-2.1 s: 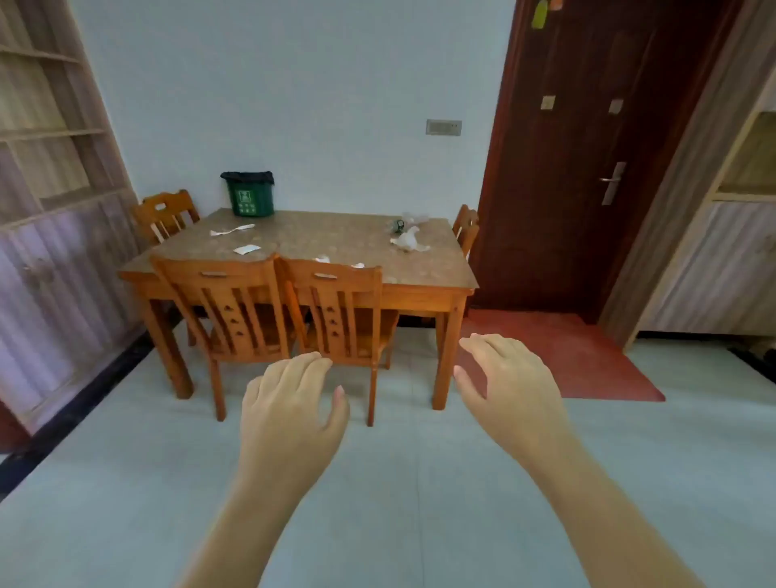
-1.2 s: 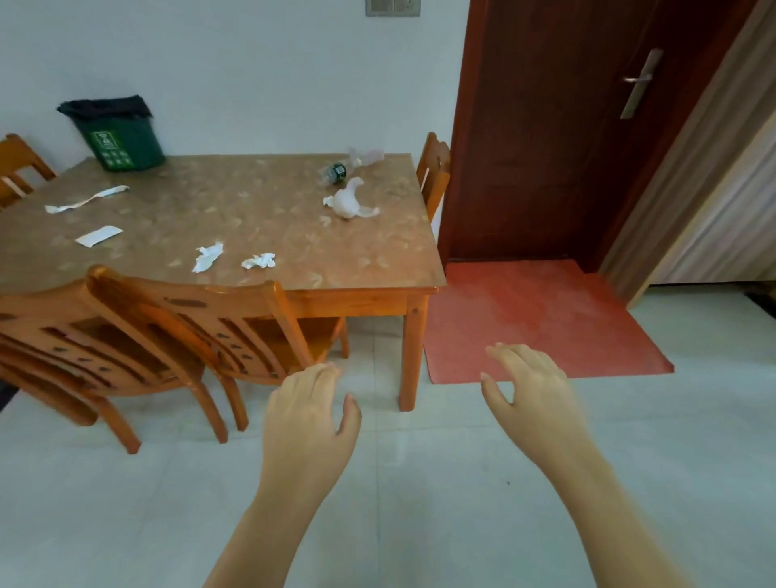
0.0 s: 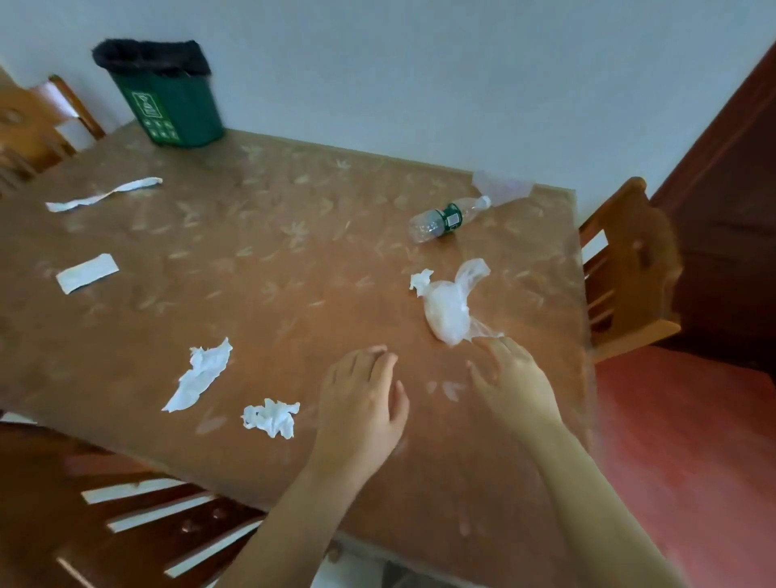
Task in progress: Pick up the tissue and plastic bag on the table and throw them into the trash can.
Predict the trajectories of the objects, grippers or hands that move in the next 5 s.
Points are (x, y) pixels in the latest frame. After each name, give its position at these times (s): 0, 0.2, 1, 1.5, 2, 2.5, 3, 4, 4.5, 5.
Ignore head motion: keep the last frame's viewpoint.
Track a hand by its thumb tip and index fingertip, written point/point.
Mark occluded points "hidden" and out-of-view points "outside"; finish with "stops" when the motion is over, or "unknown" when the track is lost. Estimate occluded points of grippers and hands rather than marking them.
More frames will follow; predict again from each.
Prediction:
white plastic bag: (451, 306) (448, 304) (485, 303) (514, 291) (512, 295) (472, 318) (317, 338) outside outside outside
small tissue scrap: (421, 281) (421, 281) (421, 281) (428, 280) (430, 297) (404, 325) (221, 399) hidden outside outside
left hand: (391, 385)/(390, 367) (398, 346)/(395, 335) (418, 304)/(414, 292) (433, 282)/(430, 272) (431, 300)/(432, 297) (407, 323)/(413, 320) (223, 403)/(214, 401) unknown
right hand: (470, 361)/(473, 338) (453, 323)/(460, 300) (501, 296)/(495, 296) (524, 271)/(522, 265) (522, 278)/(521, 269) (480, 301)/(480, 296) (307, 337)/(300, 339) unknown

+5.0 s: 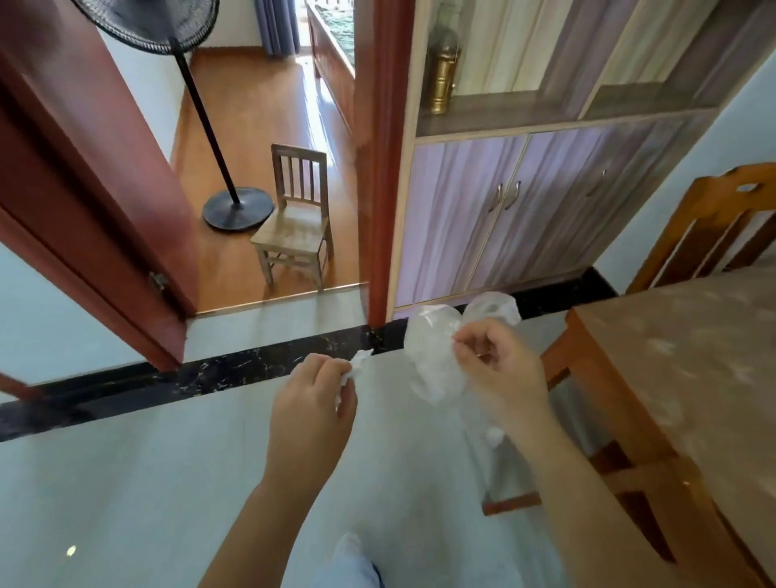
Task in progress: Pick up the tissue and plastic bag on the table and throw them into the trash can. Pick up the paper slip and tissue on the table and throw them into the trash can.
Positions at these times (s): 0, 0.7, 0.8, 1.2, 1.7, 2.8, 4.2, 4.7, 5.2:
white plastic bag: (441, 349) (614, 173) (624, 162) (674, 135) outside outside hidden hidden hidden
small tissue scrap: (353, 369) (557, 144) (575, 131) (636, 101) outside outside hidden hidden hidden
left hand: (346, 388)/(349, 378) (541, 159)/(543, 157) (560, 144)/(559, 145) (621, 116)/(624, 111) outside outside outside outside outside
right hand: (453, 345)/(455, 347) (623, 171)/(622, 163) (629, 163)/(629, 156) (683, 136)/(683, 127) outside outside outside outside outside

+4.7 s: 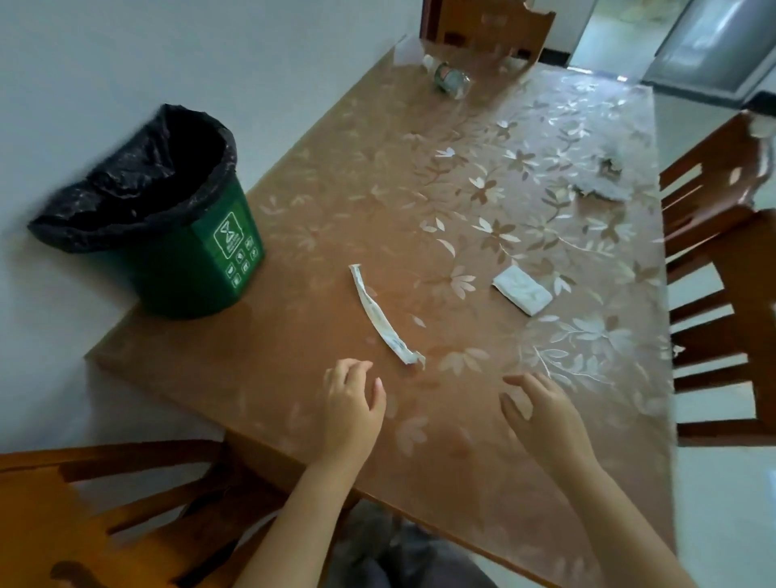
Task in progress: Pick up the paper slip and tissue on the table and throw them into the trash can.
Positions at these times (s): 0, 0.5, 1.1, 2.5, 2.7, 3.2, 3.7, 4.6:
long paper slip: (381, 321) (381, 321) (376, 316) (310, 351) (226, 351) (16, 327) outside (161, 134)
folded white tissue: (523, 290) (523, 290) (509, 283) (402, 335) (336, 325) (172, 242) (161, 176) (181, 204)
left hand: (377, 380)/(370, 365) (392, 333)/(380, 322) (387, 334)/(375, 317) (295, 405)/(296, 396) (205, 421)/(203, 409) (11, 392)/(5, 382) outside (125, 189)/(128, 191)
right hand: (504, 398)/(503, 382) (530, 314)/(531, 304) (516, 299)/(514, 293) (419, 358)/(410, 354) (350, 349)/(341, 344) (180, 255)/(168, 252) (163, 159)/(150, 153) (241, 194)/(240, 183)

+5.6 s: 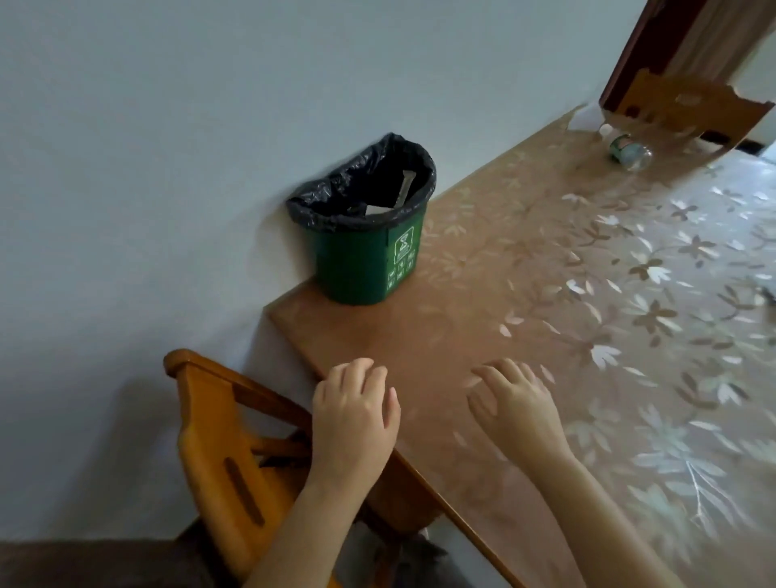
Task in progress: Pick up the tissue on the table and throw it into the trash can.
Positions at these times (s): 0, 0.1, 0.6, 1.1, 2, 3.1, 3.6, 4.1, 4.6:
left hand: (388, 398)/(382, 378) (413, 439)/(408, 416) outside/(611, 561) outside outside outside outside outside outside
right hand: (473, 397)/(473, 373) (496, 435)/(497, 408) outside outside outside outside outside outside outside

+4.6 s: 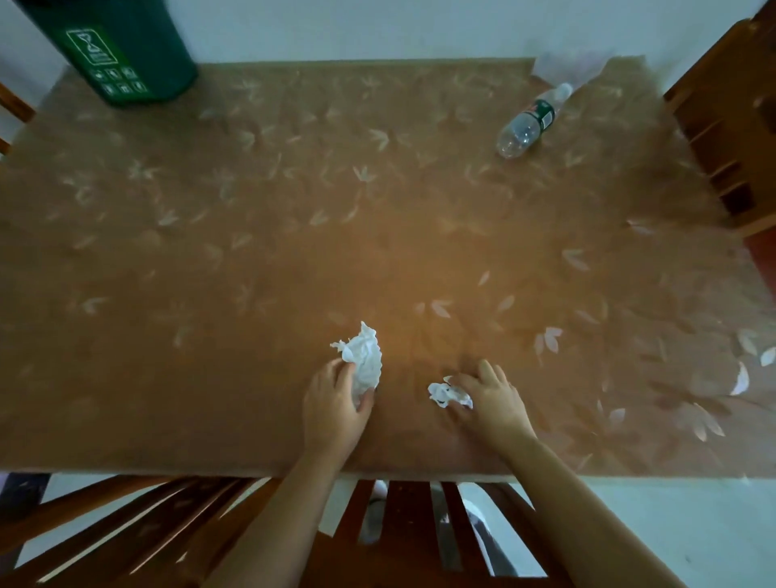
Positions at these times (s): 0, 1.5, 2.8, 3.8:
large crumpled tissue: (361, 360) (340, 456) outside outside
small crumpled tissue: (449, 393) (447, 423) outside outside
left hand: (367, 394)/(355, 373) (350, 500)/(345, 500) outside outside
right hand: (450, 399)/(445, 374) (451, 428)/(447, 414) outside outside

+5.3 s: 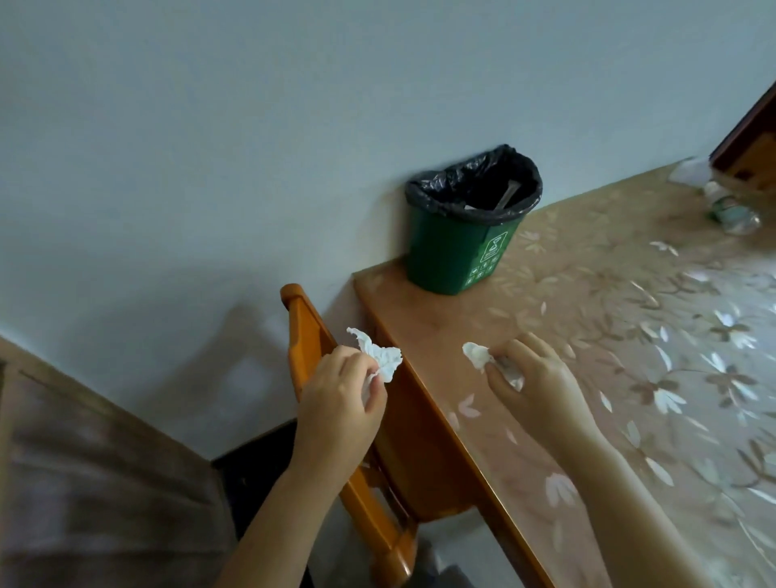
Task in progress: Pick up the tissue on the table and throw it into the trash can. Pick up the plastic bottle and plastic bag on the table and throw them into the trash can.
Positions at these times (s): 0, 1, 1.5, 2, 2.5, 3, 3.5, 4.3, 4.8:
large crumpled tissue: (378, 358) (436, 181) (479, 179) (474, 198) hidden hidden hidden hidden hidden
small crumpled tissue: (487, 361) (507, 201) hidden hidden hidden hidden hidden hidden hidden
left hand: (376, 380)/(373, 374) (428, 204)/(427, 199) (481, 187)/(475, 176) (458, 286)/(459, 270) (466, 446)/(472, 419) outside unknown
right hand: (492, 368)/(493, 361) (503, 204)/(505, 189) (530, 265)/(531, 250) (517, 310)/(516, 296) (523, 479)/(524, 455) outside unknown

